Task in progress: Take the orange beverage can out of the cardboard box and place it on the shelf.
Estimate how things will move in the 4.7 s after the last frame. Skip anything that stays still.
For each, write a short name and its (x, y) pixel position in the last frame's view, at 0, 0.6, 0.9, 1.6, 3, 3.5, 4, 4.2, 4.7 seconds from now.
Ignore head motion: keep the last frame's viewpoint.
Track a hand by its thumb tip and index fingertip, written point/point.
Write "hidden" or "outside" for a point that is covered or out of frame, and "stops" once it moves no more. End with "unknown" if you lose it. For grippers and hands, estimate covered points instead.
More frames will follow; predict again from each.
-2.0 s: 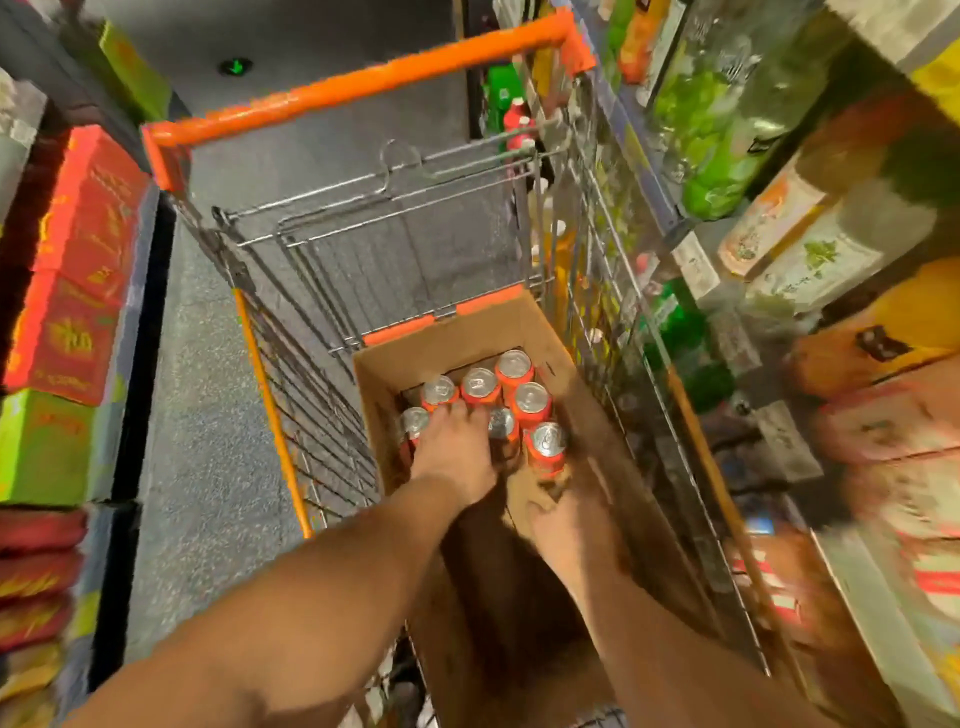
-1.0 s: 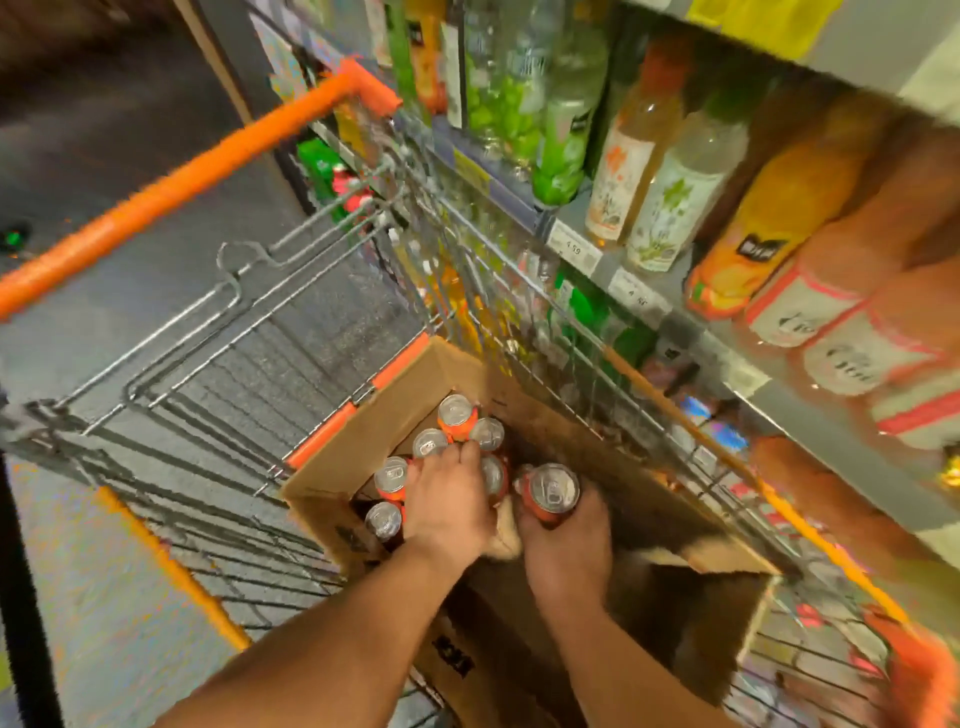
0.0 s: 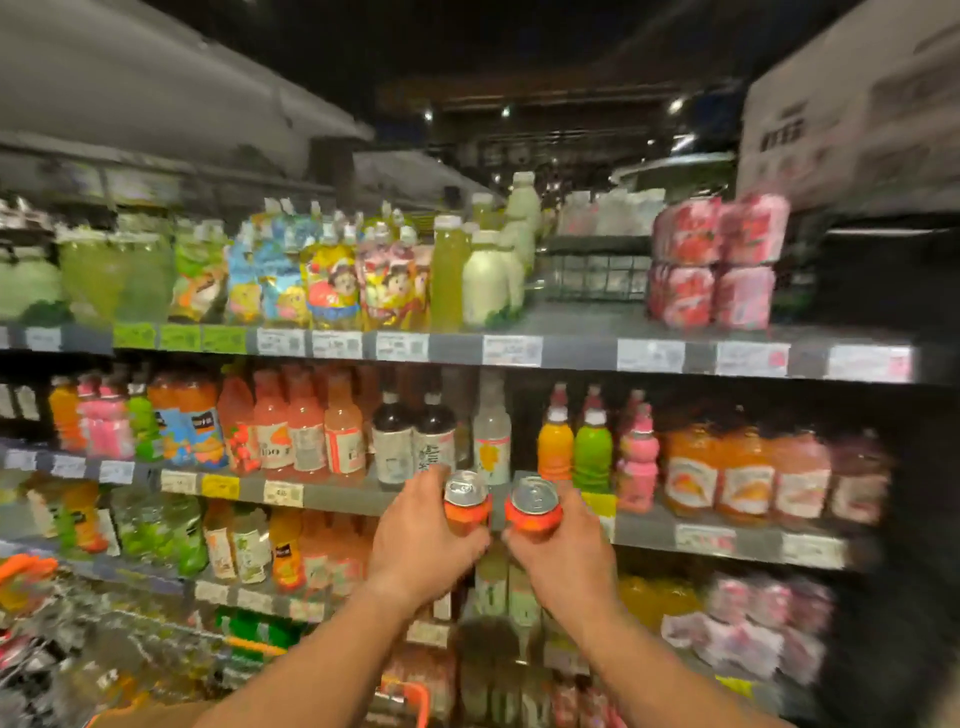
orange beverage can: (466, 503) (618, 267) (584, 277) (587, 292) (602, 281) (585, 284) stops
orange beverage can: (533, 510) (688, 273) (631, 284) (610, 292) (613, 281) stops
left hand: (493, 521)/(462, 481) (653, 272)/(605, 251) (604, 281)/(578, 263) (588, 282)/(576, 281) (594, 270)/(565, 256) (611, 309)/(579, 299) (414, 646)/(377, 622) outside outside
right hand: (503, 529)/(534, 494) (656, 272)/(694, 245) (623, 272)/(649, 240) (618, 282)/(637, 266) (615, 278)/(643, 256) (613, 310)/(634, 288) (514, 602)/(548, 564) outside/(447, 709) outside

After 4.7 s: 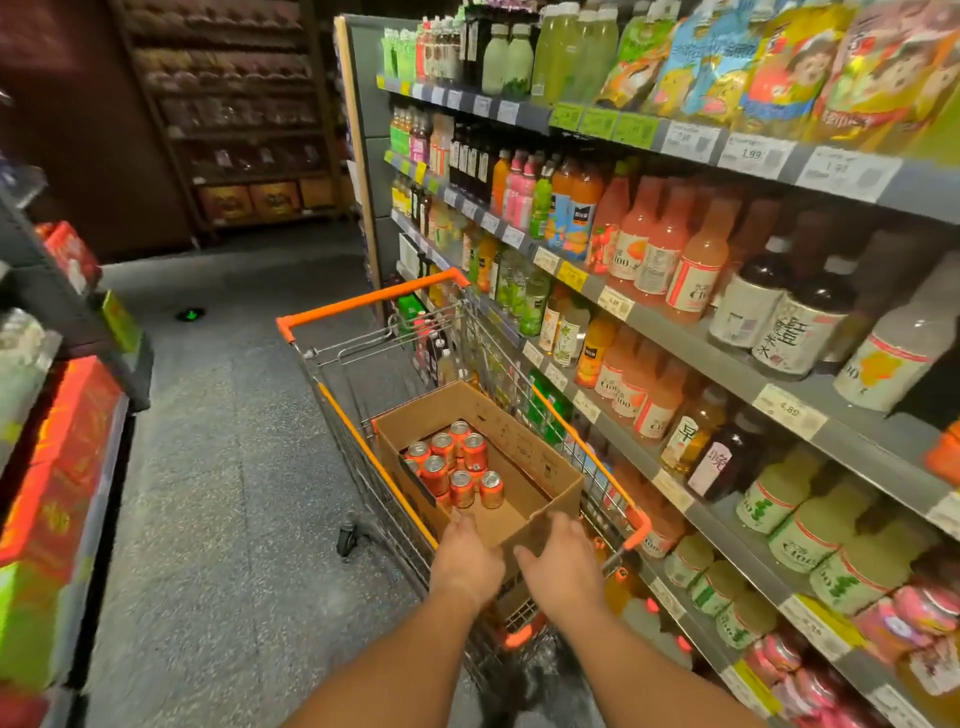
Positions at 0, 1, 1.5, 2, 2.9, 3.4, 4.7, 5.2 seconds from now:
orange beverage can: (435, 474) (435, 474) (433, 462) (436, 466) (506, 329) (750, 247) outside outside
orange beverage can: (474, 452) (474, 452) (474, 445) (472, 450) (568, 332) (882, 299) outside outside
left hand: (499, 548)/(479, 523) (465, 453)/(449, 455) (446, 471)/(421, 459) (443, 471)/(424, 458) (516, 343)/(506, 324) (780, 257)/(765, 219) outside outside
right hand: (517, 541)/(551, 509) (498, 440)/(505, 438) (456, 447)/(489, 453) (465, 455)/(487, 446) (548, 336)/(577, 337) (827, 280)/(926, 295) outside outside

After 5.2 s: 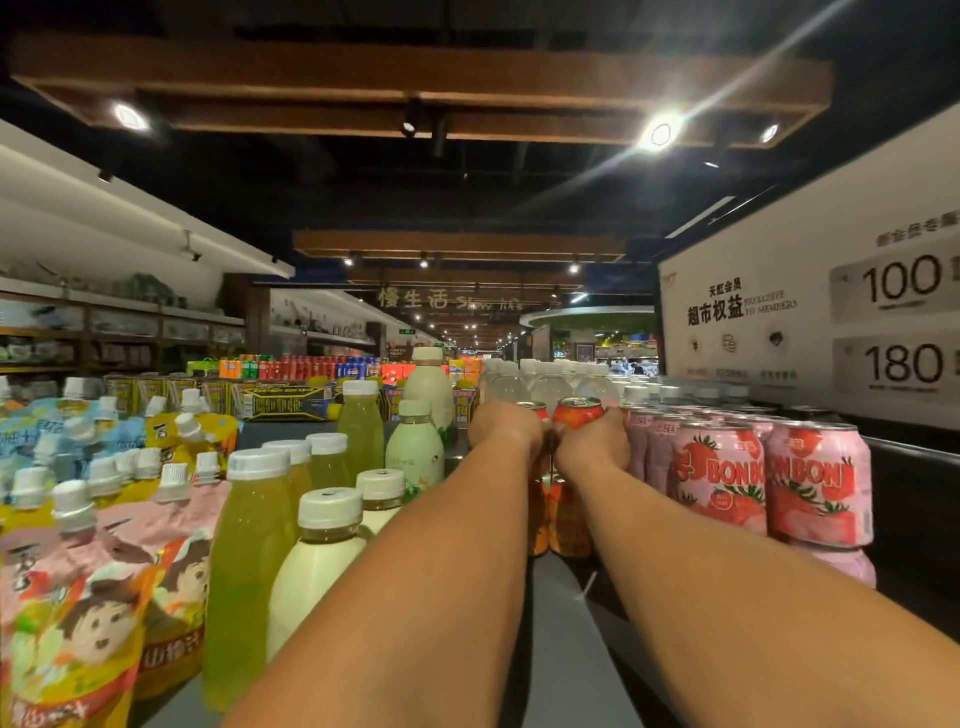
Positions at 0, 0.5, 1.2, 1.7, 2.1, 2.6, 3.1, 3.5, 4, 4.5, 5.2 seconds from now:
orange beverage can: (576, 428) (574, 433) (576, 442) (577, 441) (576, 442) (576, 442) (576, 437) (581, 447) stops
left hand: (544, 416)/(520, 426) (543, 428)/(524, 417) (540, 442)/(516, 432) (540, 444)/(512, 428) (539, 448)/(513, 444) (539, 456)/(512, 451) (537, 461)/(508, 446) (559, 453)/(500, 415) outside/(407, 711) unknown
right hand: (569, 426)/(599, 417) (555, 429)/(591, 418) (565, 459)/(595, 449) (567, 462)/(600, 446) (563, 456)/(589, 461) (564, 463)/(590, 463) (545, 462)/(603, 452) (571, 501)/(598, 495) outside unknown

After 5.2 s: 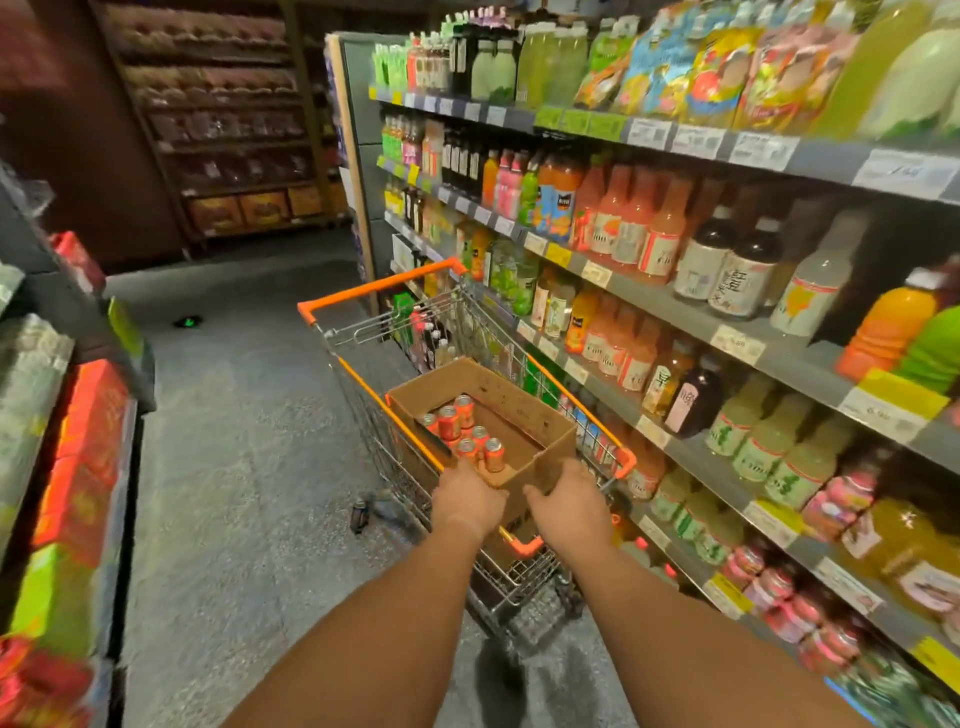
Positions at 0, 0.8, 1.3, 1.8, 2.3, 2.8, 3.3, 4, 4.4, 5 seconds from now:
orange beverage can: (468, 453) (468, 453) (471, 440) (471, 453) (469, 426) (490, 340) (681, 212) outside outside outside
orange beverage can: (494, 455) (494, 455) (489, 447) (486, 460) (486, 441) (541, 355) (761, 237) outside outside outside
left hand: (505, 493)/(478, 472) (485, 421)/(466, 408) (472, 437)/(462, 427) (463, 443)/(458, 444) (462, 423)/(458, 416) (494, 349)/(479, 333) (701, 213)/(689, 203) outside outside outside
right hand: (526, 484)/(554, 470) (504, 409)/(517, 416) (488, 439)/(492, 430) (490, 441)/(491, 443) (488, 429)/(491, 420) (516, 353)/(550, 341) (717, 220)/(782, 219) outside outside outside

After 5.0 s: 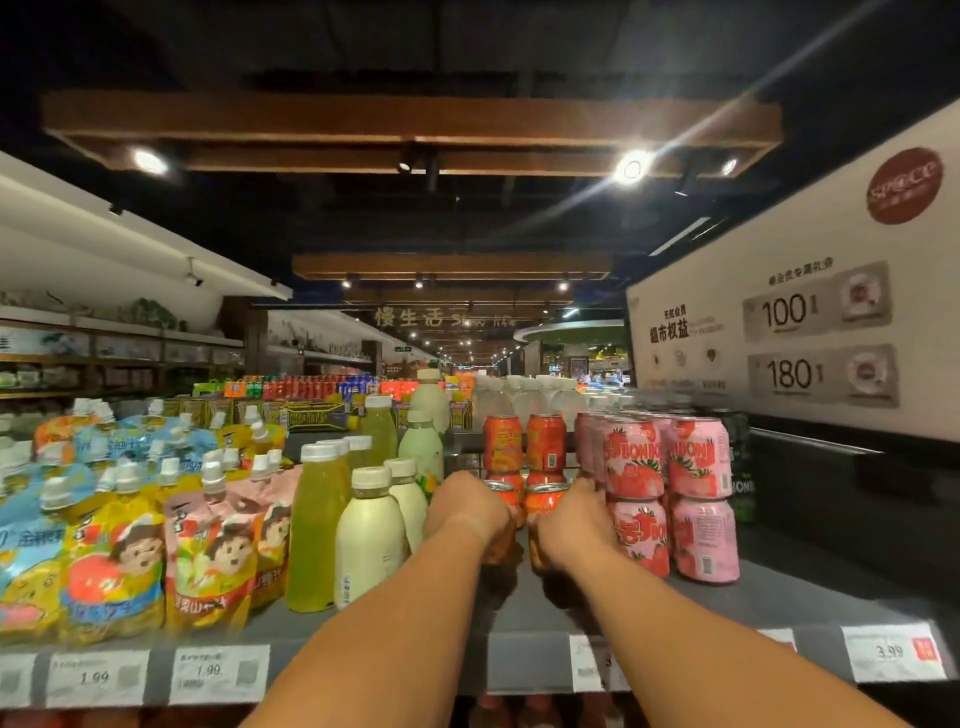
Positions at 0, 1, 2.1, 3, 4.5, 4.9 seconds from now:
right hand: (538, 518)/(569, 489) (543, 514)/(579, 486) (530, 520)/(576, 482) outside unknown

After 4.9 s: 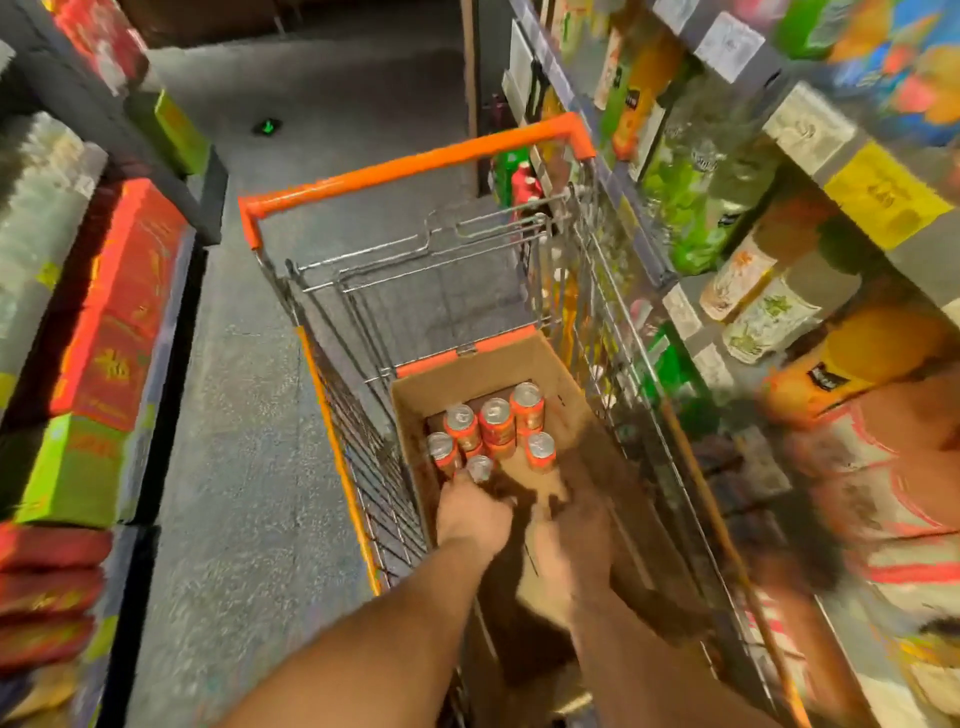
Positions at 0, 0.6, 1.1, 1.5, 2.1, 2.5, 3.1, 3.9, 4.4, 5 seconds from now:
orange beverage can: (444, 453) (439, 456) (441, 460) (472, 454) (466, 366) hidden hidden hidden hidden hidden
orange beverage can: (540, 452) (539, 446) (542, 457) (536, 468) (598, 420) hidden hidden hidden hidden hidden
left hand: (515, 496)/(483, 489) (470, 446)/(457, 458) (459, 451)/(435, 476) (495, 450)/(473, 468) (492, 389)/(458, 358) outside unknown
right hand: (539, 505)/(571, 496) (523, 455)/(545, 454) (520, 456)/(557, 466) (521, 475)/(548, 476) (566, 428)/(601, 427) unknown

